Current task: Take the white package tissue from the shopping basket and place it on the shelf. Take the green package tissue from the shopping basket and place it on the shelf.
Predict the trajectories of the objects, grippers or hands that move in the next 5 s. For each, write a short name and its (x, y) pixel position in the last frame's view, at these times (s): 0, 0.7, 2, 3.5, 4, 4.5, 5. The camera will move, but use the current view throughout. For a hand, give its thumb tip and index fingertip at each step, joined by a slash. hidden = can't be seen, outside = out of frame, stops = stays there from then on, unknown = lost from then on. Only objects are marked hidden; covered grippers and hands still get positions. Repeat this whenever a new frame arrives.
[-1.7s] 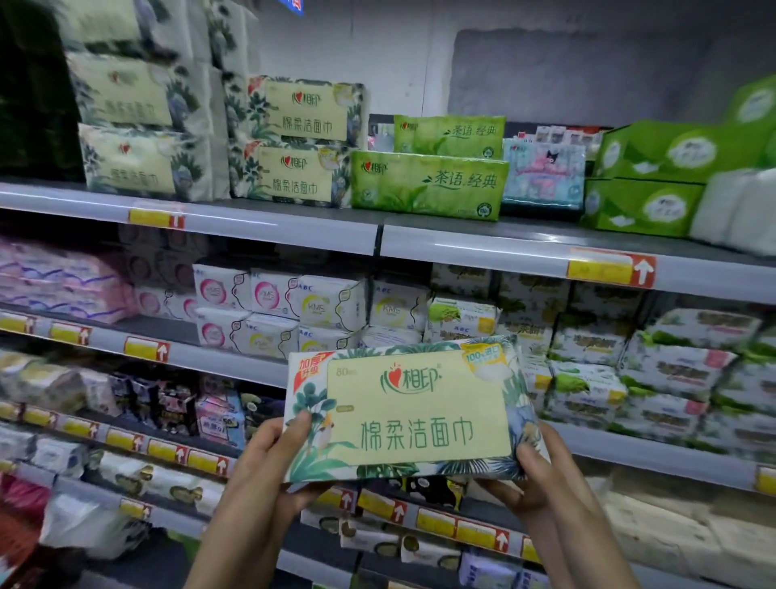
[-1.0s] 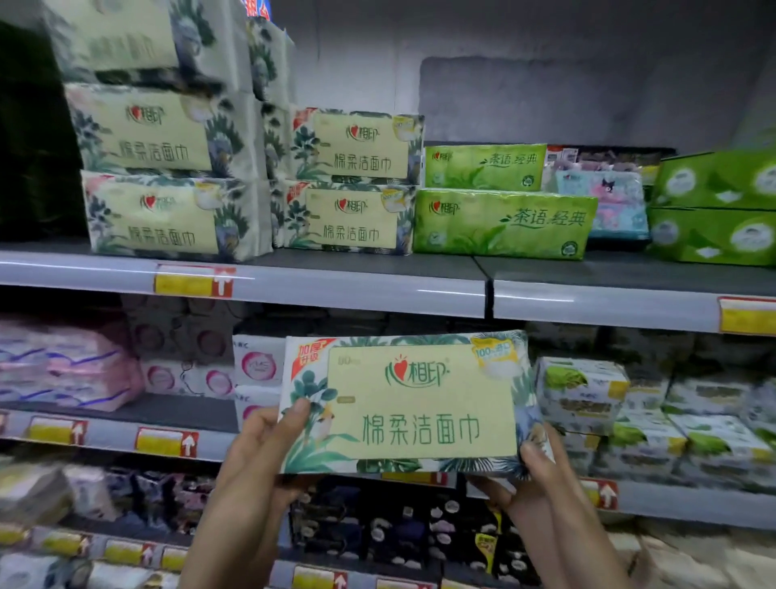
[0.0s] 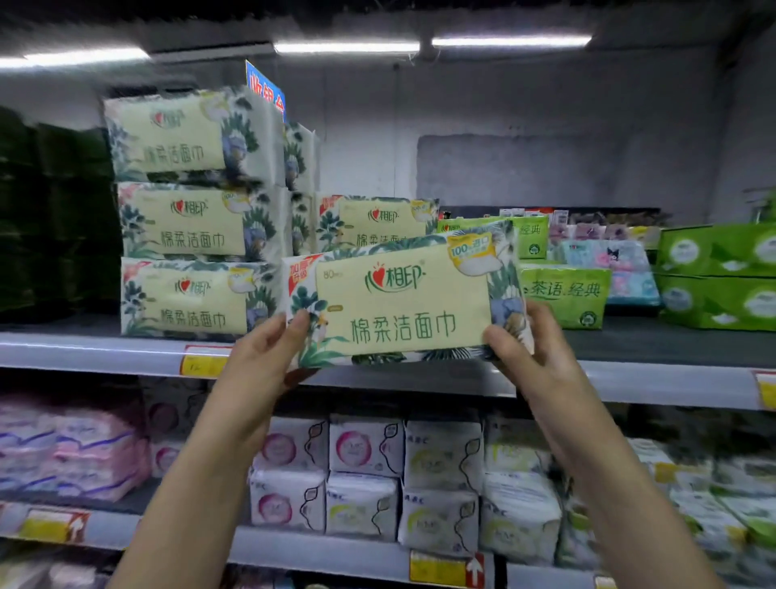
white leaf-print tissue pack: (404, 299) (367, 279) (359, 303) (352, 301) stops
left hand: (307, 309)/(314, 304) (304, 273)/(295, 293) (275, 298)/(267, 291) (335, 361)/(347, 360) (434, 421)/(451, 422) outside/(658, 566) outside
right hand: (487, 329)/(498, 293) (416, 305)/(434, 283) (413, 311)/(441, 285) (618, 373)/(586, 398) outside/(765, 469) outside outside

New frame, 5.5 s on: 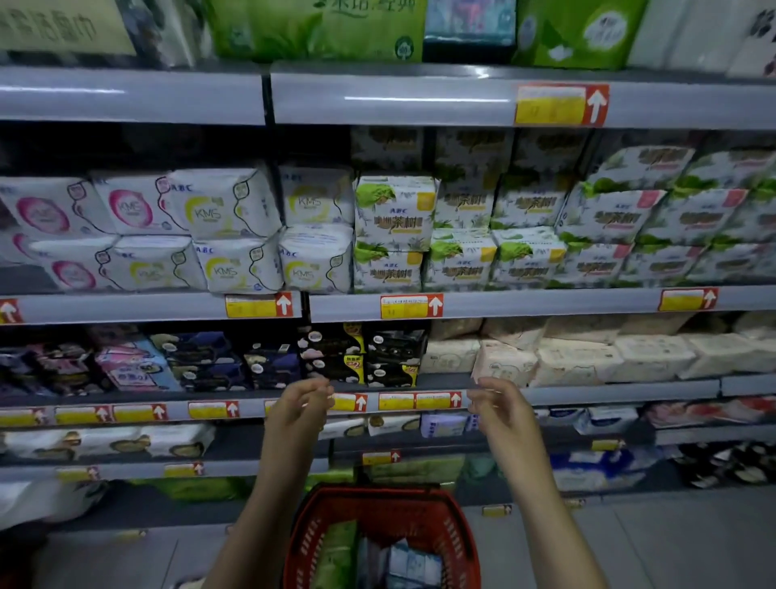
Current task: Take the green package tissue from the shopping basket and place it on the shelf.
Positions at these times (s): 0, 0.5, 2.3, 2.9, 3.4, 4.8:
long green tissue pack: (336, 556) (336, 556) (334, 568) (333, 565) (344, 551) (417, 441)
left hand: (334, 382)/(337, 383) (341, 428)/(352, 429) (322, 584)/(323, 587) (318, 574)/(321, 579) (325, 555)/(328, 555) (330, 399)/(340, 387)
right hand: (472, 394)/(469, 383) (460, 448)/(457, 437) outside/(352, 586) (337, 574)/(341, 579) (351, 564)/(352, 574) (519, 453)/(492, 435)

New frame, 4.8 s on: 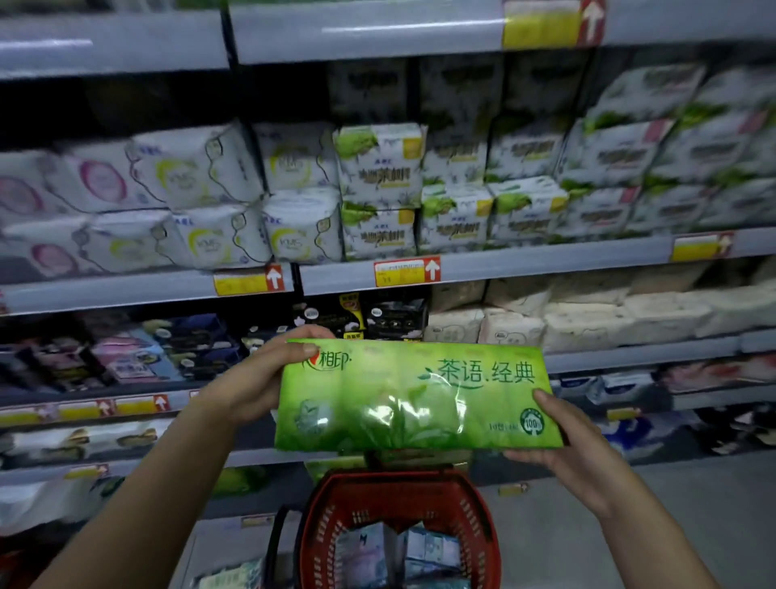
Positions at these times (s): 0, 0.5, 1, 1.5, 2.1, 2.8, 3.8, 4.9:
long green tissue pack: (416, 396) (411, 324) (402, 226) (370, 173) outside outside outside outside
left hand: (321, 358)/(334, 350) (211, 295)/(264, 270) (160, 282)/(236, 239) (72, 155)/(172, 162) outside outside outside outside
right hand: (528, 405)/(500, 395) (559, 325)/(527, 314) (616, 195)/(548, 200) (581, 138)/(522, 161) outside outside outside outside

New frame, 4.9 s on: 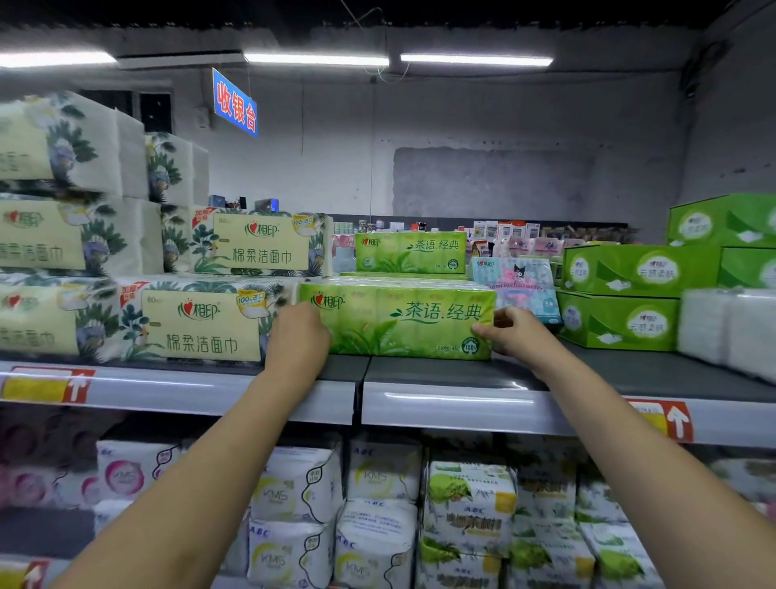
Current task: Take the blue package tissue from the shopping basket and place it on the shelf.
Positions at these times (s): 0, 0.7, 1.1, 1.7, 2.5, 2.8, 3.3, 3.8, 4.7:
left hand: (309, 328)/(308, 340) (296, 340)/(309, 336) (351, 427)/(371, 434) (424, 561)/(446, 561) outside outside outside outside outside
right hand: (468, 325)/(482, 320) (562, 328)/(549, 329) (697, 481)/(676, 483) outside outside outside outside outside outside

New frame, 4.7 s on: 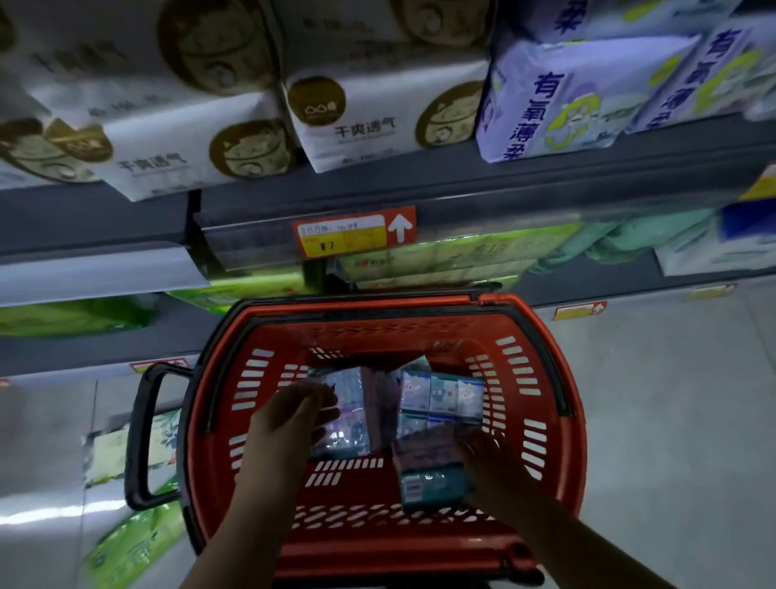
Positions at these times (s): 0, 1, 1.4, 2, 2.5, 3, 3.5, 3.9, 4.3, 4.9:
blue cartoon-print tissue pack: (435, 468) (456, 429) (457, 446) hidden hidden hidden hidden hidden hidden hidden
left hand: (313, 393)/(336, 391) (308, 413)/(327, 406) (306, 431)/(323, 430) unknown
right hand: (456, 489)/(451, 422) (476, 462)/(478, 417) (513, 461)/(486, 411) unknown

